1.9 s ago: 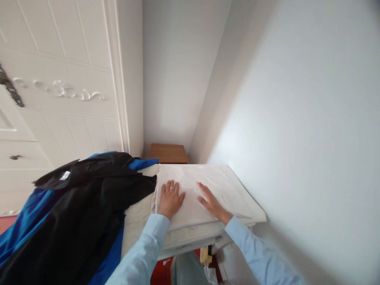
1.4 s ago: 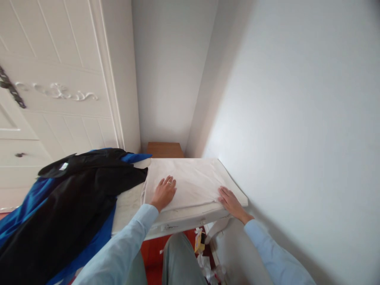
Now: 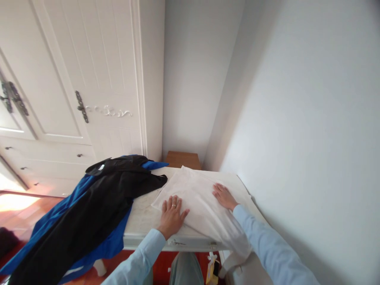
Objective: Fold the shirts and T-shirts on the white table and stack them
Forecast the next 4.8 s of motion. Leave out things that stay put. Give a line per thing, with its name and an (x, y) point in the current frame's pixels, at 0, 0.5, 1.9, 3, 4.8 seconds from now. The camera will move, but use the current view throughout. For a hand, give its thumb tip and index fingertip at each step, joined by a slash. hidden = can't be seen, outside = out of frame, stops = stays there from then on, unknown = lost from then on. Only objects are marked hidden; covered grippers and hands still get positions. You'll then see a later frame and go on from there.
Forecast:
folded white T-shirt: (199, 203) (212, 206) (222, 202) (223, 207) (223, 208)
left hand: (186, 210)/(180, 199) (202, 192)/(196, 184) (224, 218)/(221, 203) (196, 214)/(198, 209) (199, 223)/(200, 211)
right hand: (214, 193)/(213, 186) (223, 214)/(227, 210) (225, 190)/(224, 182) (227, 247)/(222, 226) unknown

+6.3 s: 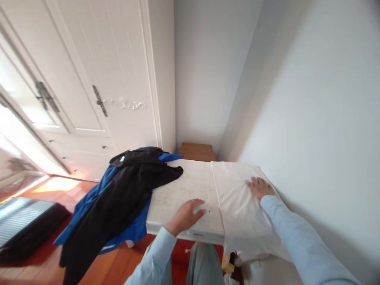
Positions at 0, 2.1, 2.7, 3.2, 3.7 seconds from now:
folded white T-shirt: (246, 202) (236, 262) stops
black collared shirt: (122, 198) (120, 264) outside outside outside
left hand: (203, 210)/(205, 202) (144, 241)/(134, 235) (112, 259)/(119, 258) outside/(145, 238) (97, 251)/(102, 241)
right hand: (248, 181)/(252, 178) outside outside/(159, 255) (170, 244)/(164, 239) (190, 243)/(181, 217)

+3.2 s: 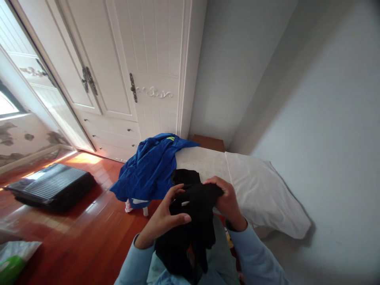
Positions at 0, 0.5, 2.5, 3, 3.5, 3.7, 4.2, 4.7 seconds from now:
black collared shirt: (189, 218) (197, 209) (228, 203) (229, 199) (233, 202) (227, 194) (219, 177) (210, 185)
left hand: (190, 216)/(185, 187) (163, 184)/(162, 181) (175, 156)/(173, 157) (178, 151)/(165, 151) (179, 149)/(171, 153) (173, 149)/(158, 149) (172, 118)/(169, 122) (183, 147)/(178, 146)
right hand: (206, 191)/(202, 187) (222, 190)/(215, 174) (317, 185)/(315, 193) unknown

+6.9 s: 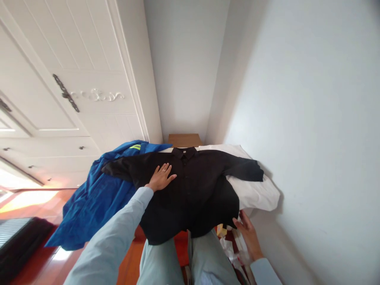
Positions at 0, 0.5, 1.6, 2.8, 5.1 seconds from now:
left hand: (174, 175)/(171, 166) (174, 175)/(170, 166) (174, 175)/(171, 165) (195, 166)/(195, 161) (218, 176)/(219, 173)
right hand: (235, 217)/(236, 212) (257, 235)/(254, 236) (251, 232)/(252, 239) (236, 245)/(236, 250) (228, 175)/(221, 172)

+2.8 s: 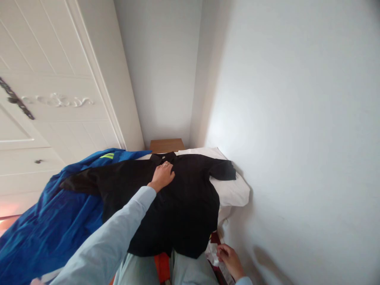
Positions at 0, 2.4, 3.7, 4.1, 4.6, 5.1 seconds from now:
left hand: (173, 172)/(173, 167) (196, 179)/(197, 176) (190, 191)/(186, 181) (187, 188)/(180, 179) (101, 194)/(86, 191) (78, 183)/(77, 183)
right hand: (215, 247)/(216, 253) (206, 177)/(200, 175) (187, 162)/(192, 157) (188, 161)/(192, 157) (182, 167)/(183, 161) (176, 186)/(177, 176)

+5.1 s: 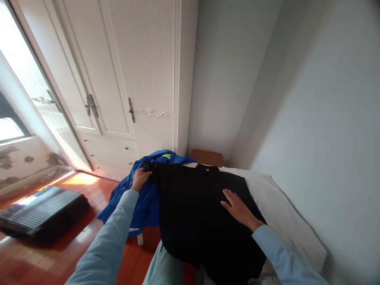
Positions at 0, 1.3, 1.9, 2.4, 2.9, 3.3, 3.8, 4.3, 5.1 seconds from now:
black collared shirt: (205, 218) (208, 224) (206, 224) (206, 223) (208, 223) (206, 222) (207, 222) stops
left hand: (152, 170)/(150, 170) (169, 197)/(168, 186) (164, 200)/(169, 201) (166, 194)/(165, 193) (159, 199)/(163, 188) (164, 192)/(165, 188) (166, 197)/(163, 187) (163, 196)/(162, 186) (174, 212)/(158, 204)
right hand: (221, 201)/(221, 191) (193, 196)/(188, 189) (187, 192)/(185, 185) (184, 181)/(186, 176) (187, 167)/(190, 162) (184, 194)/(186, 185) (187, 201)/(185, 194) (191, 197)/(189, 189) (189, 192)/(189, 184)

